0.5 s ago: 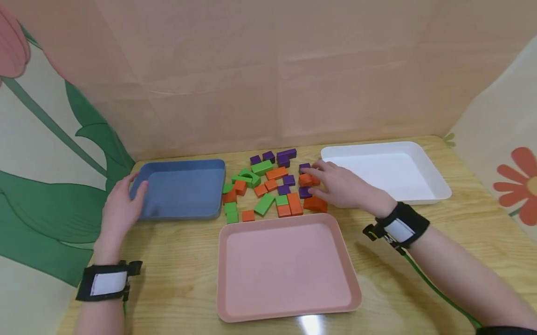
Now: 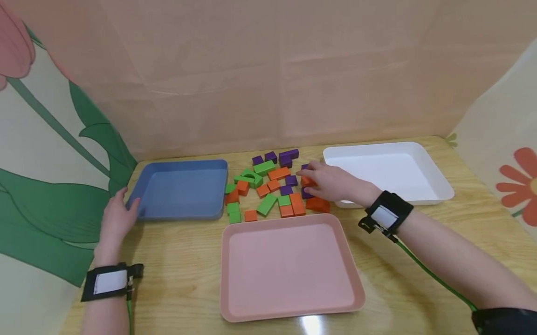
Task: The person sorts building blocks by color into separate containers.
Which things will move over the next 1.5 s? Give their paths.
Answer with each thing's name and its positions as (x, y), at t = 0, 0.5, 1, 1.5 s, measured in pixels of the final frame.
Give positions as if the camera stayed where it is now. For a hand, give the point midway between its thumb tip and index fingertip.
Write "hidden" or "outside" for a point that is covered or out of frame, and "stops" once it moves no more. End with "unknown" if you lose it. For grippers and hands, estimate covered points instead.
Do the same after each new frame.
orange cube block: (306, 181) (304, 181) (296, 179) (289, 177)
left hand: (144, 192) (143, 202) stops
right hand: (315, 184) (313, 183) (312, 172) (297, 183)

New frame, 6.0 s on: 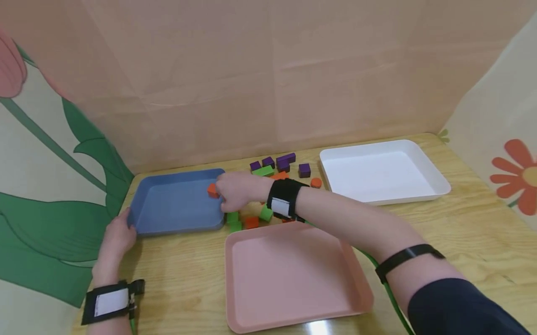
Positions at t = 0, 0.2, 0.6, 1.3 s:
right hand: (242, 201) (229, 203) (220, 201) (226, 192)

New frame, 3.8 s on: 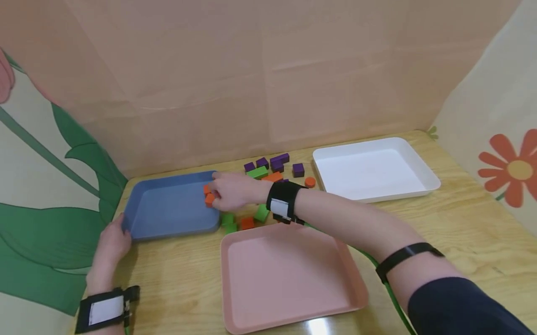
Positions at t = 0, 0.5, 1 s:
right hand: (233, 198) (207, 200) (201, 196)

